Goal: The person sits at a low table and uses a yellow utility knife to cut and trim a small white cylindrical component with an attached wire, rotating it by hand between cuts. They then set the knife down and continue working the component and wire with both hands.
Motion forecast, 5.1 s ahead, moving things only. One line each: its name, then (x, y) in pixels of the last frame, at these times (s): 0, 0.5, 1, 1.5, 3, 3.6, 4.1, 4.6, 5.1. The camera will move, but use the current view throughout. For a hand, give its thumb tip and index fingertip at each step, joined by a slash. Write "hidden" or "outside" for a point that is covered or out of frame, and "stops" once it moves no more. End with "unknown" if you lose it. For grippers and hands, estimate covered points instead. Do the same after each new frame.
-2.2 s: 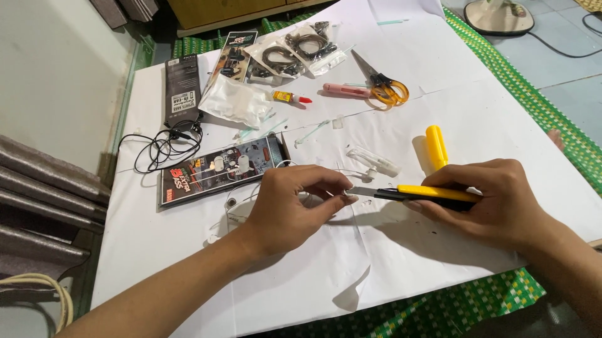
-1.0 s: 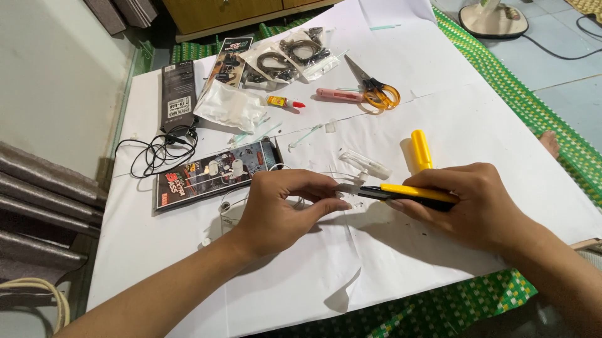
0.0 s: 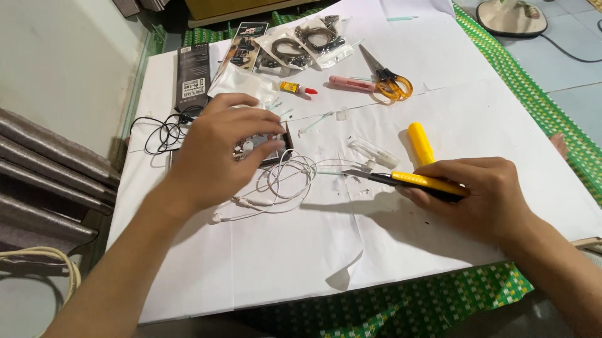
yellow and black utility knife: (414, 183) (416, 184) (410, 187) (406, 189) (403, 186) (401, 189) (387, 171) (378, 174) (379, 174)
white cylindrical earbud housing with wire: (217, 217) (212, 222) (208, 226) (203, 230) (320, 178) (331, 183) (320, 174) (320, 174) hidden
left hand: (279, 147)/(281, 136) (317, 205)/(313, 201) (234, 201)/(221, 174) (227, 231)/(225, 215) (318, 192)/(330, 142) (336, 194)/(343, 175) (328, 185)/(329, 164) (333, 179)/(334, 165) (327, 176)/(330, 164)
right hand: (413, 192)/(417, 173) (416, 193)/(418, 176) (410, 198)/(412, 178) (406, 199)/(406, 179) (399, 198)/(399, 182) (396, 201)/(395, 183) (379, 186)/(383, 187) (369, 184)/(373, 185) (366, 184)/(369, 180)

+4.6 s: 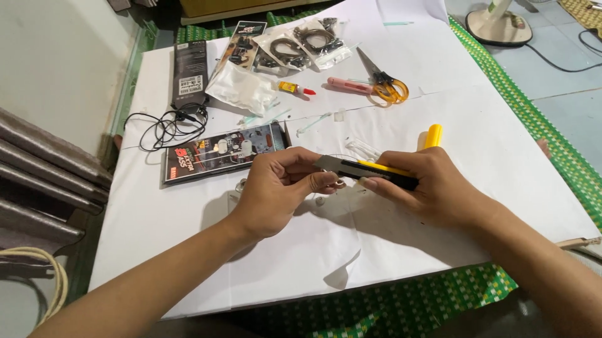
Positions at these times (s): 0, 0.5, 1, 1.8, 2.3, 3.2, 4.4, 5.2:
yellow and black utility knife: (378, 173) (379, 173) (372, 166) (369, 170) (380, 216) (419, 119) (416, 129) (410, 139)
white cylindrical earbud housing with wire: (325, 171) hidden hidden hidden (317, 154) (306, 141) (308, 155) (324, 163)
left hand: (335, 177)/(336, 163) (329, 173)/(333, 162) (325, 173)/(333, 156) (319, 163)/(324, 150) (321, 162)/(322, 151) (314, 150)/(315, 137) (321, 158)/(317, 148) (326, 175)/(331, 155)
right hand: (369, 183)/(372, 184) (367, 183)/(369, 179) (369, 183)/(369, 182) (369, 185)/(369, 166) (360, 225)/(361, 207) (410, 126)/(419, 116) (410, 136)/(411, 125) (401, 148)/(408, 131)

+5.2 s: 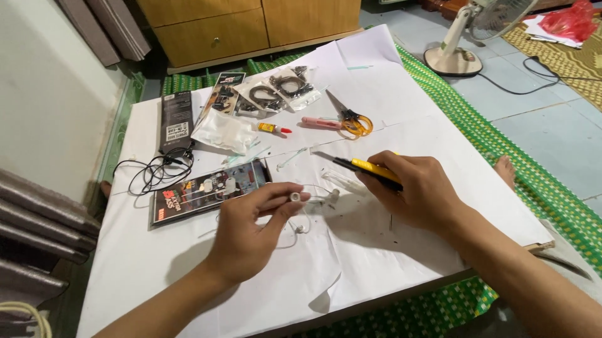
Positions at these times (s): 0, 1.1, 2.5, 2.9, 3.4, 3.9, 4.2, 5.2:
yellow and black utility knife: (371, 170) (354, 201) (350, 200) (350, 198) (358, 192) (357, 198) stops
yellow-handled screwdriver: hidden (394, 168) (410, 176) (413, 176) (424, 180) (427, 184) (427, 184) (429, 190)
left hand: (297, 209)/(301, 189) (305, 207)/(308, 194) (299, 200)/(301, 194) (302, 202)/(297, 191) (307, 211)/(298, 194) (300, 205)/(295, 185) (297, 203)/(286, 180) (301, 204)/(306, 187)
right hand: (365, 178)/(368, 163) (350, 208)/(343, 200) (349, 205)/(346, 196) (351, 205)/(349, 197) (351, 197)/(354, 195) (353, 210)/(353, 199) stops

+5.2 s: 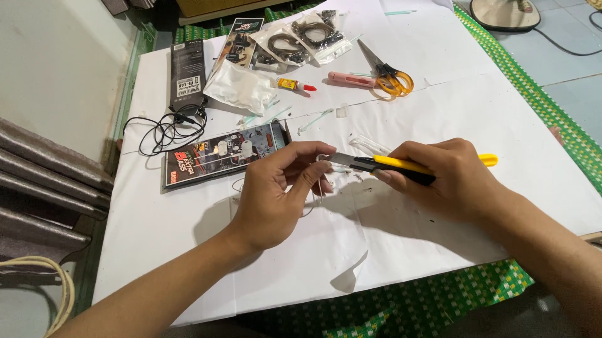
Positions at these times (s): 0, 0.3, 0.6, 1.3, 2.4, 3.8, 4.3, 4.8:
yellow and black utility knife: (389, 166) (391, 166) (389, 167) (381, 173) stops
white cylindrical earbud housing with wire: (323, 159) (325, 160) (324, 163) (316, 169) (321, 174) stops
yellow-handled screwdriver: (485, 161) (492, 171) (491, 176) (491, 176) (491, 176) (491, 176) (491, 176) (500, 186)
left hand: (328, 171)/(335, 152) (335, 184)/(340, 149) (332, 179)/(336, 152) (328, 181)/(324, 163) (322, 185)/(335, 164) (318, 191)/(332, 163) (323, 184)/(338, 169) (323, 184)/(335, 164)
right hand: (385, 180)/(386, 169) (384, 180)/(385, 171) (383, 178)/(383, 179) (379, 183)/(382, 188) (379, 188)/(380, 186) (377, 188)/(379, 184) (379, 184)/(385, 175) (380, 185)/(381, 171)

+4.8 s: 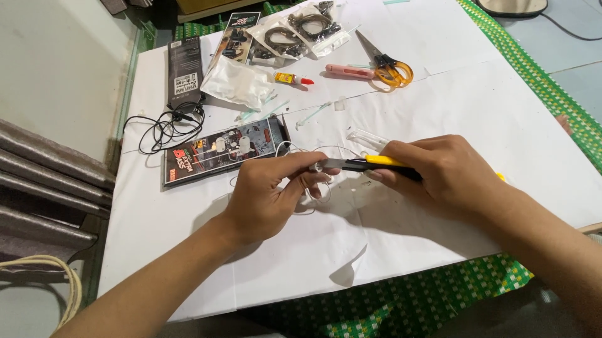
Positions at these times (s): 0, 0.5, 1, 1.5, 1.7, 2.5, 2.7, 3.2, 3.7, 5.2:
yellow and black utility knife: (381, 165) (377, 169) (376, 170) (374, 168) (373, 167) (374, 172) (371, 171) (369, 180) (368, 176) (375, 170)
yellow-handled screwdriver: (499, 177) (495, 178) (498, 186) (495, 185) (495, 185) (498, 190) (490, 192) (486, 209) (503, 188) (503, 188)
left hand: (320, 179)/(331, 157) (311, 175)/(323, 154) (312, 172)/(321, 152) (316, 168)/(320, 152) (313, 166)/(318, 150) (308, 166)/(315, 148) (310, 162)/(314, 142) (304, 158)/(313, 138) (307, 159)/(313, 143) (323, 177)/(330, 147)
right hand: (378, 178)/(379, 164) (374, 180)/(386, 181) (372, 181)/(382, 184) (369, 180)/(382, 188) (369, 177)/(382, 189) (369, 180)/(387, 204) (369, 181)/(378, 200) (362, 190)/(377, 222) (361, 190)/(374, 214) (369, 182)/(375, 190)

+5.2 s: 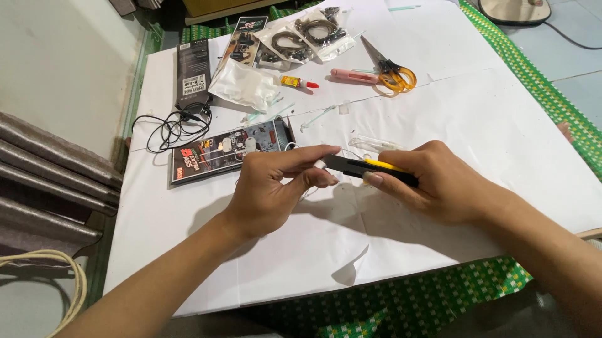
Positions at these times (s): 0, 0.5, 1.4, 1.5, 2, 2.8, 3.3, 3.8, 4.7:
left hand: (328, 176)/(335, 148) (322, 174)/(335, 152) (326, 175)/(335, 151) (326, 172)/(340, 149) (317, 162)/(337, 158) (315, 161)/(332, 152) (307, 170)/(327, 148) (313, 166)/(324, 149) (307, 164)/(322, 148)
right hand: (373, 183)/(378, 191) (371, 180)/(380, 191) (372, 182)/(378, 206) (372, 181)/(369, 196) (370, 177)/(375, 196) (365, 178)/(381, 204) (366, 177)/(381, 210) (368, 179)/(389, 212) (365, 175)/(388, 211)

